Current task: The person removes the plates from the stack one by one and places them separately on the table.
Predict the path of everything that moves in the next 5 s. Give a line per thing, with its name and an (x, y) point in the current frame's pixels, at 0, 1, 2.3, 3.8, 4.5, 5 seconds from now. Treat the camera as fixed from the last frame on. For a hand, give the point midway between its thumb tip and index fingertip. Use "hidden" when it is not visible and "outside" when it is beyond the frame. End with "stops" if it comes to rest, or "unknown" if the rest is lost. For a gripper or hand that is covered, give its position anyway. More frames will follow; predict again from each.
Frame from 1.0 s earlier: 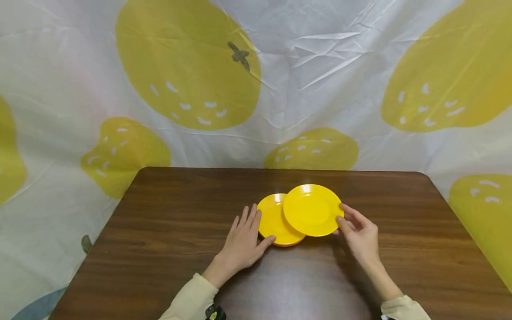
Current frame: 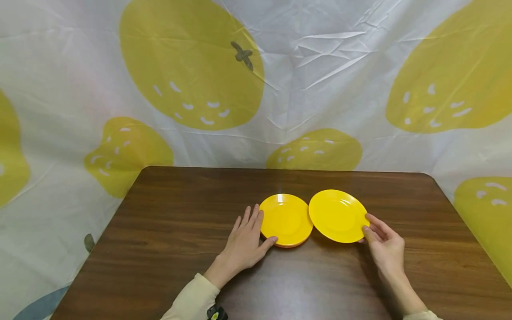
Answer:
yellow plate: (339, 216) (345, 225) stops
yellow plate: (286, 220) (286, 220) (286, 220) (289, 220) (292, 218) (302, 215)
right hand: (361, 217) (368, 226) (355, 214) (312, 217) (313, 215) (325, 213)

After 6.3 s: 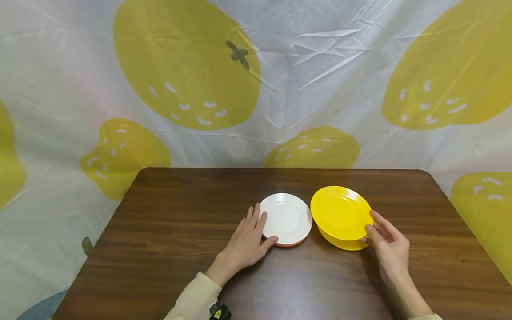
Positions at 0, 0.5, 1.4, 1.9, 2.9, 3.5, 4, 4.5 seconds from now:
yellow plate: (342, 212) (355, 214) (381, 219) (394, 221) (410, 228) stops
right hand: (364, 214) (375, 215) (401, 224) (413, 228) (428, 236) (432, 237) (434, 232) (409, 215)

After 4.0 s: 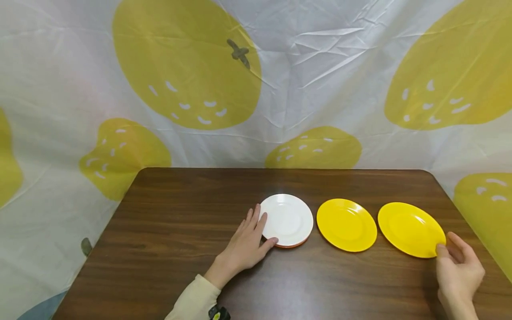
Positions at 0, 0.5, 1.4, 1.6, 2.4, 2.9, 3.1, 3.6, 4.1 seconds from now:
right hand: (436, 234) (411, 216) (360, 196) (349, 198) (318, 212) (312, 218) (312, 218) stops

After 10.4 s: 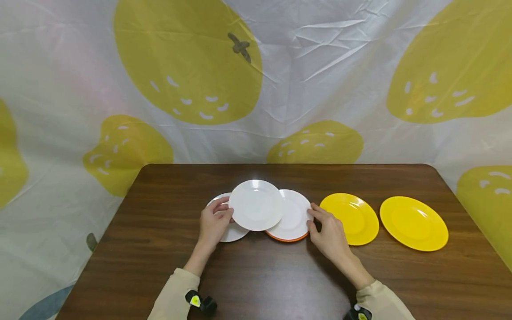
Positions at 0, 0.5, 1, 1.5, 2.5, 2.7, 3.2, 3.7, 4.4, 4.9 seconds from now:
white plate: (256, 205) (242, 202) (229, 202) (217, 202) (193, 203) (188, 204) (178, 208) (172, 214) stops
left hand: (236, 201) (222, 201) (210, 202) (199, 203) (178, 207) (173, 209) (163, 214) (157, 220) (158, 220) (162, 213)

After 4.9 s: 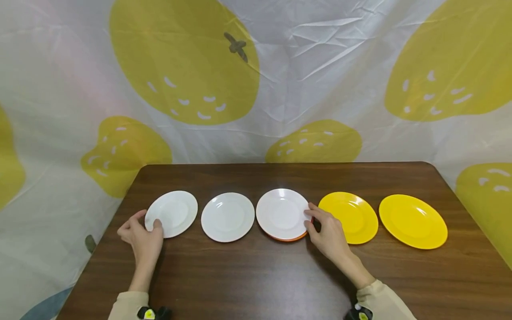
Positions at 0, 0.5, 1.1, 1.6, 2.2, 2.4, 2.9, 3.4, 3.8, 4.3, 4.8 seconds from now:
white plate: (283, 213) (281, 215) (279, 215) (278, 215) (274, 219) (270, 220) (258, 218) (242, 217) (229, 218) (212, 218) (192, 221)
left hand: (161, 214) (209, 205) (254, 209) (255, 208) (252, 209) (249, 210) (235, 210) (219, 209) (207, 211) (190, 212) (171, 216)

